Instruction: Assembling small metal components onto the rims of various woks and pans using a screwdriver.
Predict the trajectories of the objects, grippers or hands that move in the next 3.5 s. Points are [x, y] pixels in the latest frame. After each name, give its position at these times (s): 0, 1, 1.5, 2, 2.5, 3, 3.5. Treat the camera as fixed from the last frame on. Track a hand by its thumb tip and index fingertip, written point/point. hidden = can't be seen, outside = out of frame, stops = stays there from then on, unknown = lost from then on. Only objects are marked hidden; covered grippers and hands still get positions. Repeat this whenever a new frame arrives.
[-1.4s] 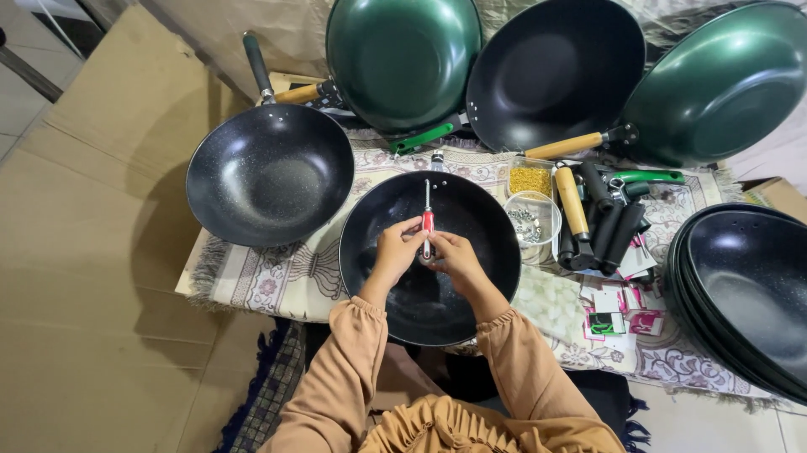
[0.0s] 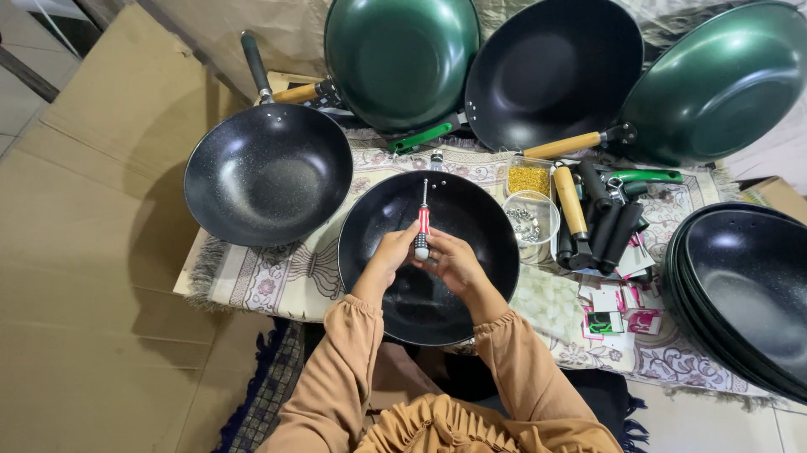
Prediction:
right hand: [424, 236]/[422, 228] [413, 250]/[421, 225] [422, 246]/[426, 227] [420, 243]/[425, 228] [422, 238]/[423, 226] [422, 245]/[426, 229] [420, 243]/[427, 229]

